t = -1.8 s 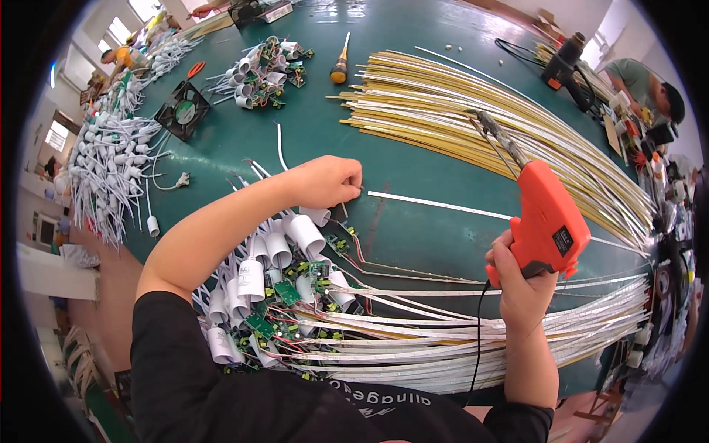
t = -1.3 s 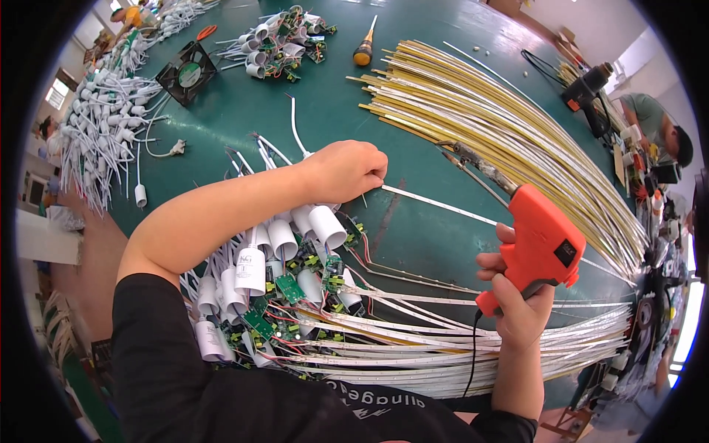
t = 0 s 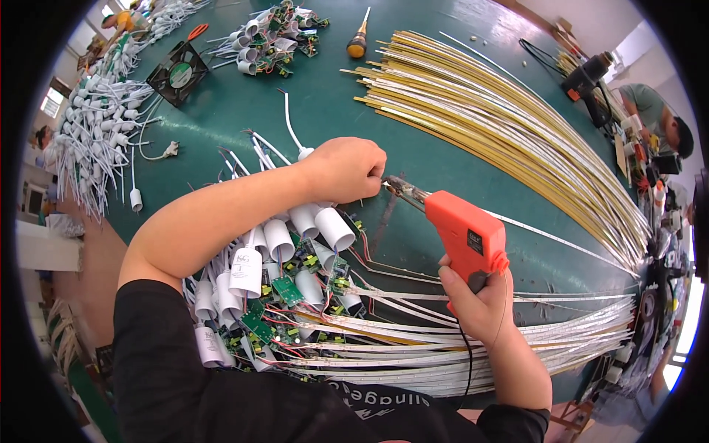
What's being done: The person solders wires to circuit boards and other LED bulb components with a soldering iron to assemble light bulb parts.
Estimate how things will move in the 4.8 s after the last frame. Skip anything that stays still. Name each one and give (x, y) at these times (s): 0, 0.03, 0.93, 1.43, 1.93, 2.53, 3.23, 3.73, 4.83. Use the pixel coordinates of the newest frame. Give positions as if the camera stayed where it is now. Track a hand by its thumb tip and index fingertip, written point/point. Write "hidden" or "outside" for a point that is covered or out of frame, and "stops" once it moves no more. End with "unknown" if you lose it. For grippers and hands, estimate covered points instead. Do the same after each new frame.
orange soldering gun: (468, 235) (467, 235) (468, 231) (488, 232) (502, 238) (508, 239) (510, 240) (508, 239) (480, 234)
right hand: (444, 273)/(454, 246) (444, 273)/(455, 245) (446, 270)/(456, 241) (455, 271)/(464, 251) (472, 278)/(481, 240) (477, 279)/(487, 239) (478, 281)/(489, 238) (477, 279)/(486, 240) (456, 274)/(460, 244)

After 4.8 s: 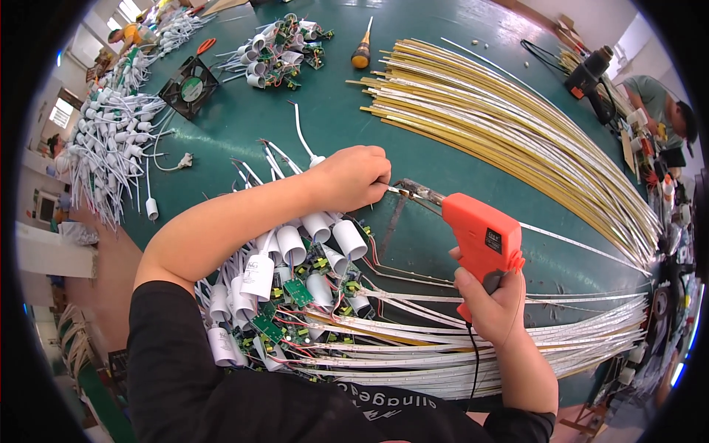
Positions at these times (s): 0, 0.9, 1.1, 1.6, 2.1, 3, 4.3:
orange soldering gun: (484, 236) (475, 235) (475, 234) (495, 234) (504, 236) (502, 237) (491, 235)
right hand: (462, 276)/(466, 247) (453, 272)/(464, 242) (454, 273)/(462, 245) (472, 272)/(479, 241) (477, 274)/(488, 241) (475, 275)/(486, 242) (467, 276)/(479, 238)

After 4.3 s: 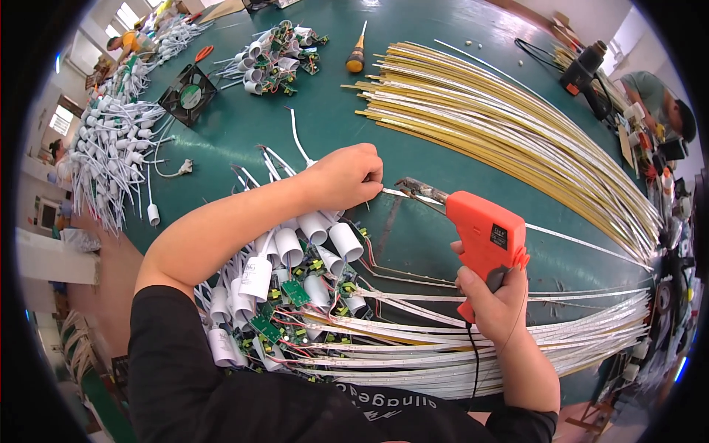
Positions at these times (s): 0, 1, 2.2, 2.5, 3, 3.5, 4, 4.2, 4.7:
orange soldering gun: (486, 234) (471, 231) (492, 231) (494, 234) (499, 237) (501, 237) stops
right hand: (463, 275)/(474, 237) (451, 270)/(459, 250) (466, 271)/(474, 239) (471, 274)/(479, 238) (474, 278)/(483, 240) stops

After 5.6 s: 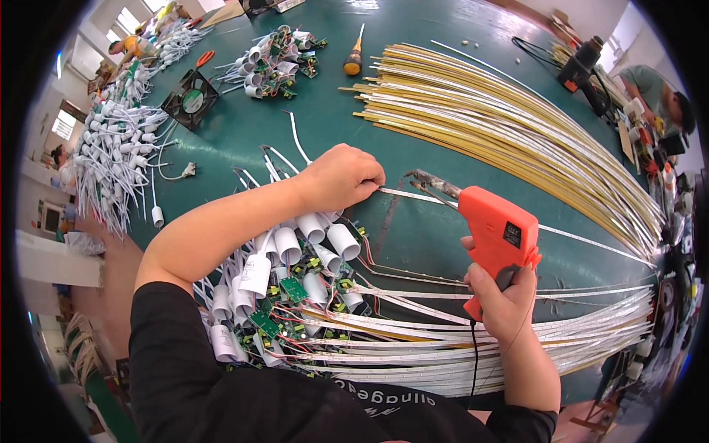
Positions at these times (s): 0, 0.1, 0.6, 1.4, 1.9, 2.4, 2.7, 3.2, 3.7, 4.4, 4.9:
orange soldering gun: (498, 231) (493, 232) (479, 230) (474, 230) (472, 231) (468, 233) (467, 234) (466, 235) (493, 231) (516, 228) (524, 231)
right hand: (474, 271)/(482, 234) (470, 271)/(478, 236) (459, 268)/(468, 236) (452, 268)/(462, 236) (452, 268)/(460, 243) (450, 270)/(457, 253) (449, 270)/(458, 250) (449, 271)/(460, 247) (469, 269)/(475, 238) (487, 265)/(502, 227) (494, 267)/(510, 226)

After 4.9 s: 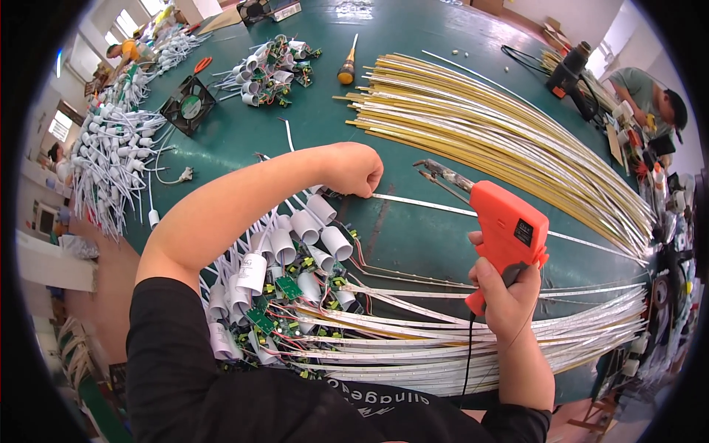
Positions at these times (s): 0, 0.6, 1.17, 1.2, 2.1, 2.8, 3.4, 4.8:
orange soldering gun: (508, 228) (516, 226) (638, 248) (646, 249) (636, 237) (593, 215) (618, 317) (607, 243)
white LED strip: (474, 214) (480, 214) (551, 237) (543, 246) (473, 272) (529, 318) (503, 305) (428, 250)
white socket with cord and circuit board: hidden hidden (302, 196) (291, 195) (275, 190) stops
left hand: (364, 196)/(365, 191) (375, 203)/(380, 187) (318, 190)/(336, 178) (301, 196)/(321, 186) (381, 132)/(382, 122) (355, 336)/(380, 322) (323, 264)/(333, 234) (374, 144)/(374, 134)
right hand: (481, 263)/(495, 224) (489, 261)/(500, 228) (596, 271)/(611, 233) (608, 273)/(624, 236) (604, 256)/(619, 225) (581, 229)/(584, 199) (616, 315)/(617, 316) (607, 264)/(602, 236)

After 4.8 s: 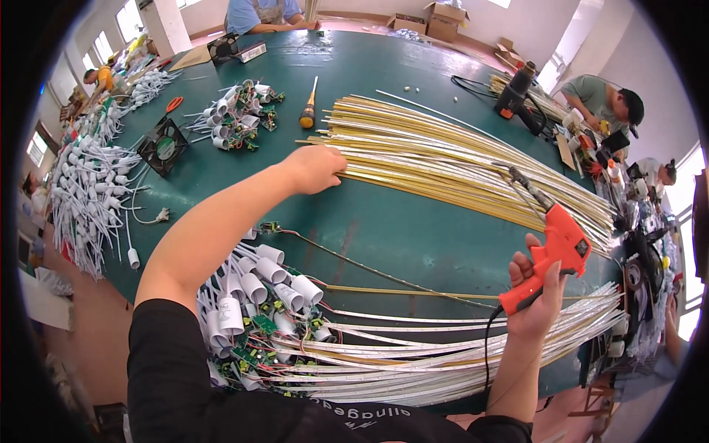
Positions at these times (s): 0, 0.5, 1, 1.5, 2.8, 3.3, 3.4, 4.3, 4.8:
orange soldering gun: (561, 245) (548, 250) (564, 255) (577, 256) (569, 254) (568, 257) (566, 255) (553, 253) (552, 254)
small bunch of white LED strips: (465, 199) (493, 208) (498, 214) (483, 220) (434, 210) stops
white LED strip: hidden hidden hidden (477, 224) (451, 243) (442, 247) stops
bunch of white sockets with circuit boards: (230, 131) (230, 131) (230, 131) (230, 131) (230, 131) (230, 131) (250, 130) (250, 161) (244, 151)
left hand: (338, 183)/(337, 173) (341, 172)/(344, 170) (352, 171)/(353, 169) (342, 188)/(341, 187) (341, 240)/(335, 238) (309, 189)/(299, 182) (253, 129)/(255, 122) (241, 128)/(225, 116) (269, 177)/(265, 165)
right hand: (562, 262)/(555, 239) (543, 263)/(541, 242) (560, 267)/(556, 250) (572, 267)/(570, 249) (566, 265)/(565, 247) (569, 269)/(565, 246) (564, 270)/(559, 246) (552, 270)/(548, 248) (548, 271)/(545, 247)

